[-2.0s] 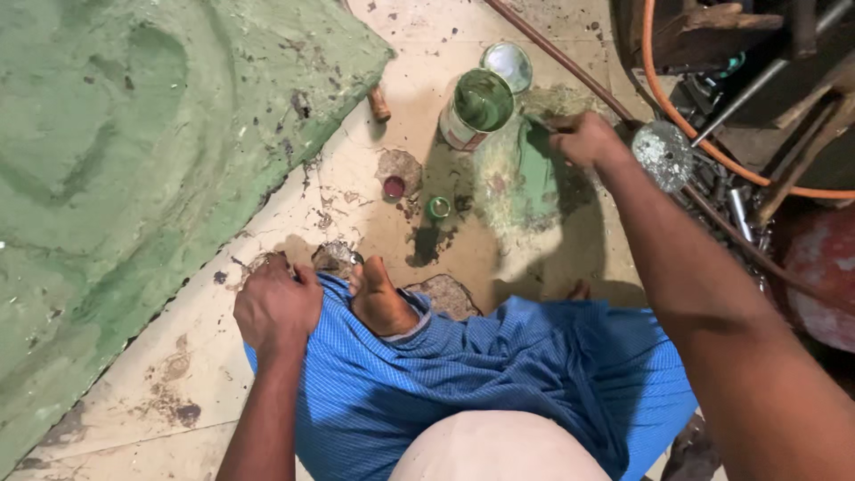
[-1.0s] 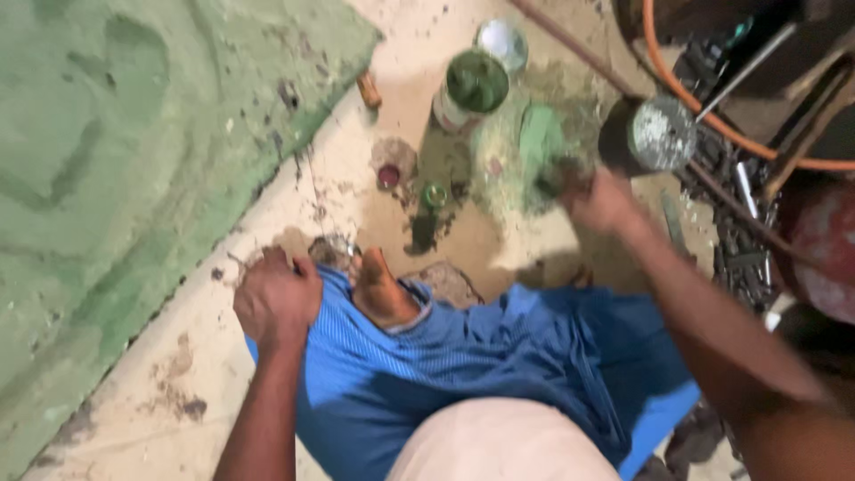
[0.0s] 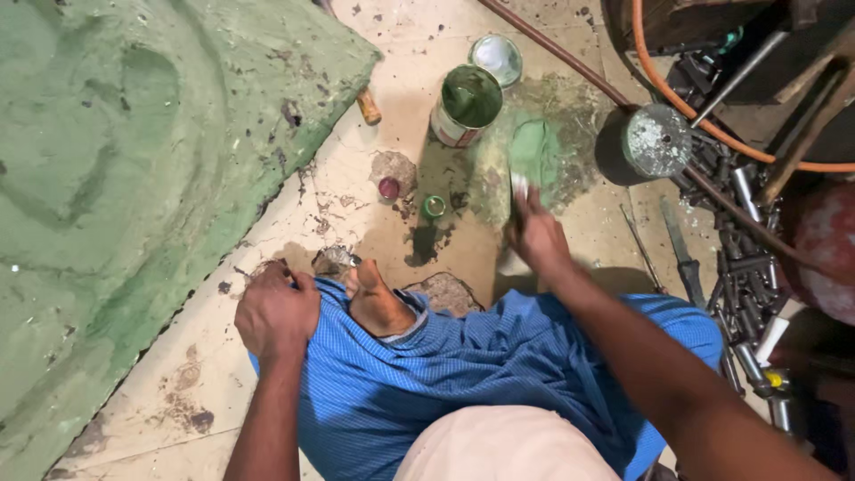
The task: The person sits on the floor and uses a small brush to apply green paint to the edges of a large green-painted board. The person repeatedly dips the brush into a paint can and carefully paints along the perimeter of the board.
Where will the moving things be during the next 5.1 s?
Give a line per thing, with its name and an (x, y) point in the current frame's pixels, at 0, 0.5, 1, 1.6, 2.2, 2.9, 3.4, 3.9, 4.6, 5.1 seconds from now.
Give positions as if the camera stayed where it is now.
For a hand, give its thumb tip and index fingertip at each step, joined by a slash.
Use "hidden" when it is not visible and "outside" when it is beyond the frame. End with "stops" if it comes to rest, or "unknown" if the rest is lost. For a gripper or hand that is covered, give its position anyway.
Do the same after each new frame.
flat metal putty knife: (518, 198) (549, 228) (554, 193) (537, 200) (556, 197) (548, 212) (543, 236) stops
left hand: (297, 273)/(285, 277) (303, 271)/(291, 276) (301, 272)/(288, 276) (302, 275)/(285, 282) (302, 274)/(288, 281) (305, 270)/(288, 273) (302, 273)/(289, 280) (312, 274)/(301, 279) (274, 210)/(299, 201) (245, 196)/(276, 179)
right hand: (512, 228)/(520, 191) (543, 262)/(550, 242) (568, 213)/(566, 192) (543, 221)/(546, 200) (566, 226)/(569, 201) (550, 229)/(566, 204) (547, 221)/(540, 160) (563, 230)/(558, 202) (435, 191)/(418, 135) (291, 165)/(256, 148)

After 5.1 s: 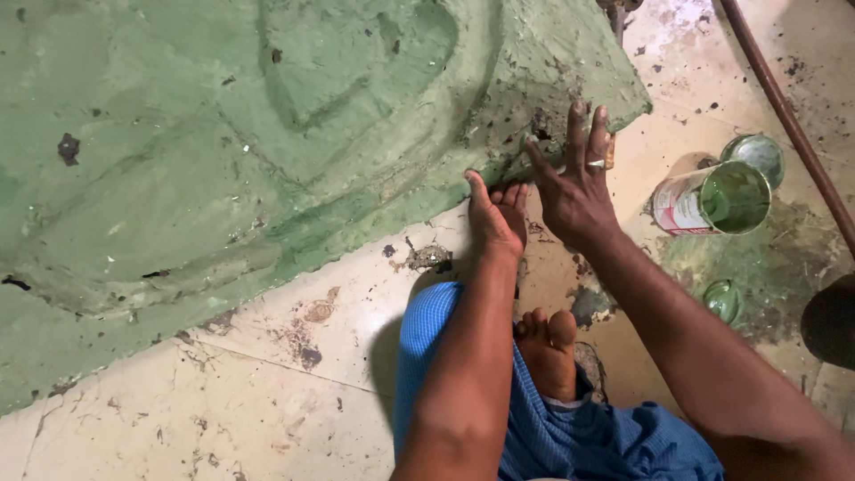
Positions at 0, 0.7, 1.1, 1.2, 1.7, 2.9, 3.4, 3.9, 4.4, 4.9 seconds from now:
left hand: (469, 178)/(490, 172) (474, 179)/(503, 182) (472, 179)/(501, 183) (472, 184)/(501, 175) (449, 189)/(497, 176) (446, 193)/(482, 170) stops
right hand: (544, 180)/(525, 149) (525, 199)/(506, 171) (541, 185)/(512, 183) (551, 186)/(518, 163) (513, 209)/(496, 198) (574, 139)/(532, 132) (588, 137)/(535, 122) (591, 169)/(536, 154) (503, 203)/(484, 172) (525, 175)/(506, 161)

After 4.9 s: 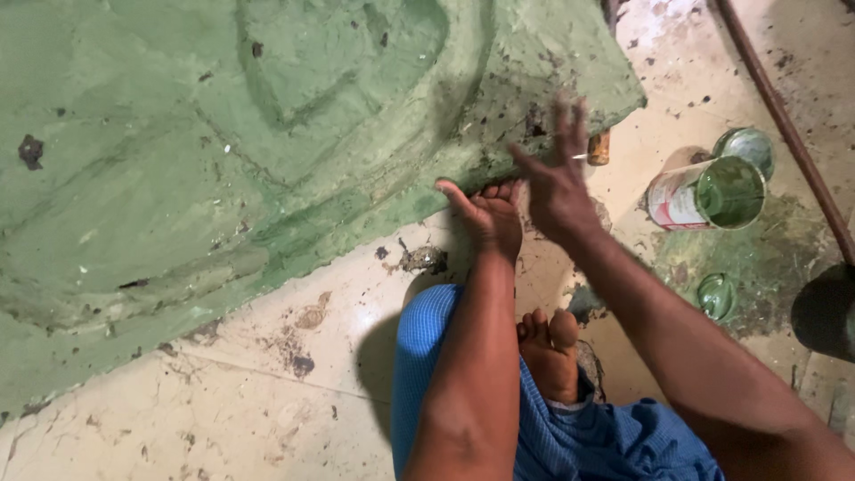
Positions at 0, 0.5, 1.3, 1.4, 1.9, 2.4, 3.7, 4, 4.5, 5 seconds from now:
left hand: (442, 191)/(482, 166) (439, 190)/(487, 161) (438, 192)/(483, 173) (440, 198)/(488, 174) (442, 195)/(487, 169) (436, 194)/(482, 165) (474, 175)/(508, 159) (463, 173)/(514, 178) (477, 163)/(517, 153) (493, 160)/(523, 152)
right hand: (525, 167)/(505, 152) (562, 180)/(526, 156) (495, 202)/(488, 174) (501, 189)/(491, 163) (511, 203)/(497, 182) (558, 175)/(528, 149) (744, 355)/(759, 315) (743, 365)/(740, 334) (665, 242)/(666, 203) (583, 172)/(561, 134)

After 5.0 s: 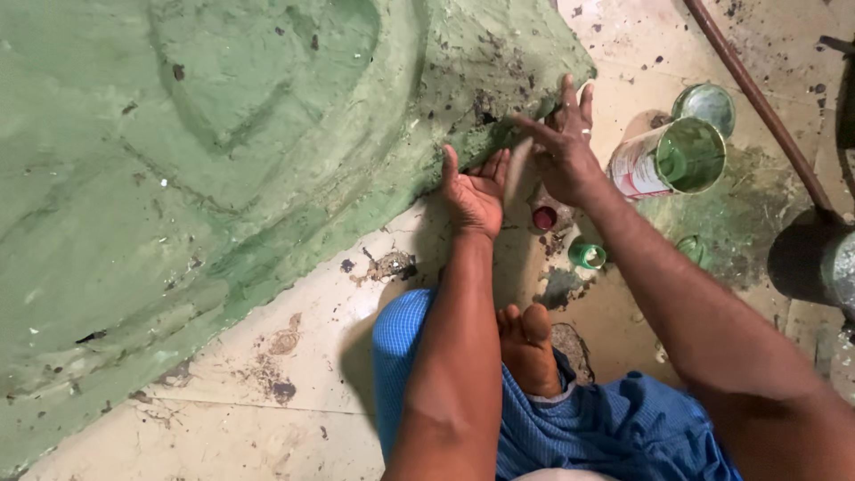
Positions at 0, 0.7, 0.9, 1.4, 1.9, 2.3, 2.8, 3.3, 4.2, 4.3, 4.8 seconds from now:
left hand: (444, 154)/(476, 139) (446, 151)/(474, 135) (454, 153)/(478, 137) (437, 154)/(470, 133) (431, 156)/(466, 132) (432, 156)/(469, 132) (489, 168)/(483, 157) (490, 163)/(478, 146) (488, 157)/(487, 152) stops
right hand: (538, 151)/(509, 117) (552, 152)/(515, 123) (556, 149)/(515, 121) (555, 142)/(512, 119) (601, 122)/(549, 101) (552, 158)/(494, 136) (556, 151)/(508, 125) (559, 157)/(532, 112) (530, 166)/(527, 128) stops

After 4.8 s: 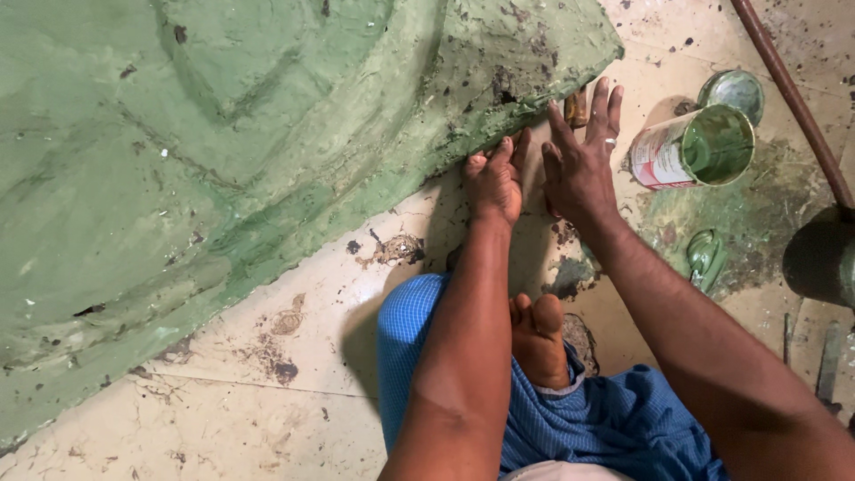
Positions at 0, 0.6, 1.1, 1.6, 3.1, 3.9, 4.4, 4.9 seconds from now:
right hand: (547, 151)/(547, 110) (587, 149)/(540, 92) (586, 104)/(551, 96) (554, 157)/(521, 110) (581, 108)/(549, 83) (567, 118)/(548, 74) (590, 148)/(528, 106) (613, 135)/(543, 92)

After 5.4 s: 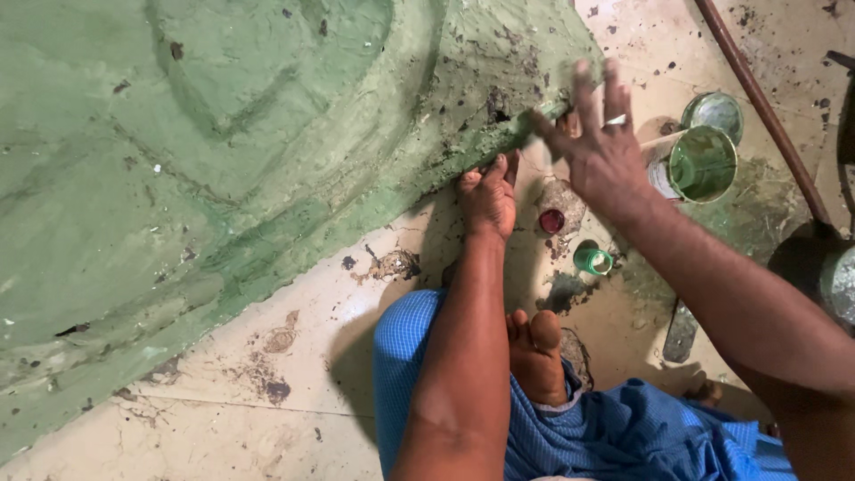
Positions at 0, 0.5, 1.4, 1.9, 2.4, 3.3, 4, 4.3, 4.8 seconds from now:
left hand: (503, 158)/(497, 152) (504, 158)/(495, 143) (507, 161)/(500, 147) (510, 171)/(490, 145) (519, 211)/(515, 179) (542, 333)/(532, 276) (363, 295)/(363, 281) (347, 263)/(344, 239) (353, 228)/(350, 225)
right hand: (598, 129)/(530, 112) (596, 159)/(529, 117) (622, 139)/(581, 91) (619, 244)/(632, 192) (755, 349)/(796, 320) (721, 322)/(718, 278) (597, 256)/(609, 197) (463, 178)/(415, 153) (472, 168)/(413, 163)

